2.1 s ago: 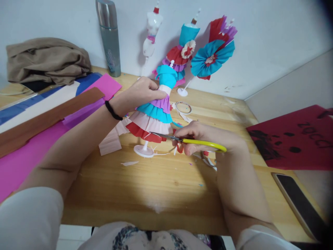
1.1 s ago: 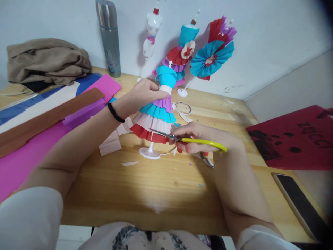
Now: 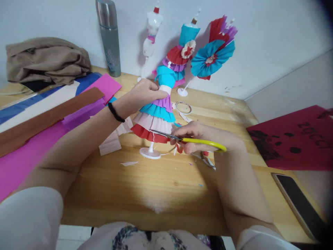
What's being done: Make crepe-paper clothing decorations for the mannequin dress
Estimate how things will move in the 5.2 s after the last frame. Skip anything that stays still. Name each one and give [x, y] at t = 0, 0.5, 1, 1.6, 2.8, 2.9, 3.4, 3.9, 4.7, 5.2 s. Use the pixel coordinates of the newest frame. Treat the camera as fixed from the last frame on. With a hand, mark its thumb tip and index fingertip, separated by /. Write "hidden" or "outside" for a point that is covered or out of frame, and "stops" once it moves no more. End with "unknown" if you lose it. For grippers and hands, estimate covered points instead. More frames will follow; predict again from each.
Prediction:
mannequin in tiered crepe-paper dress with pale pink waistband: [159, 107] [159, 107] [159, 106] [159, 106] [161, 108] [161, 108] [161, 108] [162, 108] [162, 106] [161, 96]
scissors with red and yellow handles: [184, 140] [184, 140] [185, 140] [184, 140] [182, 141] [182, 141] [182, 140] [182, 141] [182, 147] [191, 153]
left hand: [168, 95]/[155, 100] [168, 96]/[152, 98] [168, 95]/[154, 99] [168, 95]/[153, 98] [168, 97]/[154, 99] [168, 97]/[154, 99] [168, 97]/[155, 99] [168, 98]/[156, 102] [167, 95]/[153, 97] [165, 82]/[147, 88]
right hand: [183, 155]/[174, 148] [182, 156]/[176, 149] [186, 157]/[176, 150] [188, 156]/[178, 150] [183, 154]/[177, 151] [181, 154]/[177, 151] [180, 154]/[177, 151] [180, 156]/[177, 152] [186, 166]/[174, 156] [186, 170]/[185, 160]

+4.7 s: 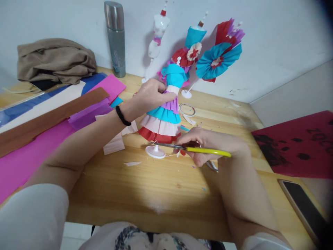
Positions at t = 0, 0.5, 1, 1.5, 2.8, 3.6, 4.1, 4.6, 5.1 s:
mannequin in tiered crepe-paper dress with pale pink waistband: [167, 108] [167, 97] [166, 97] [168, 99] [165, 91] [168, 94] [165, 84] [163, 88] [162, 91]
scissors with red and yellow handles: [187, 149] [196, 156] [192, 144] [187, 143] [153, 173] stops
left hand: [172, 96]/[158, 98] [171, 83]/[154, 89] [171, 83]/[152, 88] [172, 86]/[154, 91] [169, 76]/[151, 85] [173, 78]/[155, 87] [168, 69]/[147, 80] unknown
right hand: [192, 169]/[178, 158] [191, 172]/[190, 162] [182, 154]/[182, 150] [176, 153]/[181, 150] [162, 176]/[158, 170] [167, 126]/[166, 135] [154, 146]/[158, 157] [156, 156]/[158, 158] [163, 156]/[161, 157]

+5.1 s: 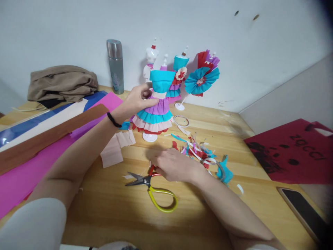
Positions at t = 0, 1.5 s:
scissors with red and yellow handles: [151, 183] [154, 167]
left hand: [158, 101]/[160, 94] [162, 106]/[155, 104]

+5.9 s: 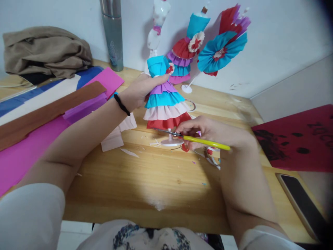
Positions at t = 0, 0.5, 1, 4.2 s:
mannequin in tiered crepe-paper dress with pale pink waistband: [163, 94] hidden hidden [154, 54]
scissors with red and yellow handles: [185, 138] [186, 138] [190, 150] [138, 183]
right hand: [182, 150]/[176, 141] [181, 150]/[177, 143] [190, 171]/[181, 153] unknown

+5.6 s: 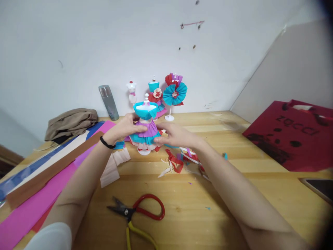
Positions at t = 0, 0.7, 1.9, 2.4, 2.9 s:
mannequin in tiered crepe-paper dress with pale pink waistband: [146, 130] [141, 129] [147, 131] [135, 126] [136, 125]
left hand: [149, 129]/[148, 121] [148, 127]/[147, 118] [146, 127]/[143, 121] [140, 116]/[130, 122] [140, 115]/[131, 121]

